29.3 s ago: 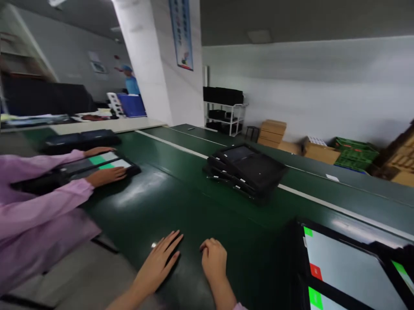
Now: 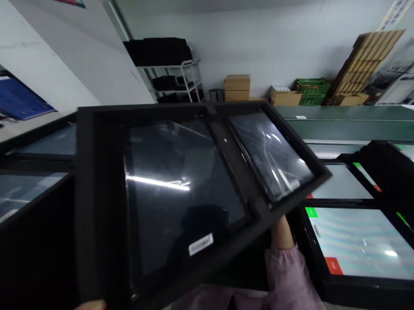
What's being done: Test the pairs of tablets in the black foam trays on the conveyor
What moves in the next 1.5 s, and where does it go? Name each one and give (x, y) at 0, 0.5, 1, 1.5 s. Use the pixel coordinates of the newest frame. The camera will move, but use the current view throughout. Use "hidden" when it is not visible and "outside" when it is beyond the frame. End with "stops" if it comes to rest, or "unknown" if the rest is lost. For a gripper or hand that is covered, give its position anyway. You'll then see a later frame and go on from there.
black foam tray with two tablets: hidden (233, 258) (223, 242) (221, 240)

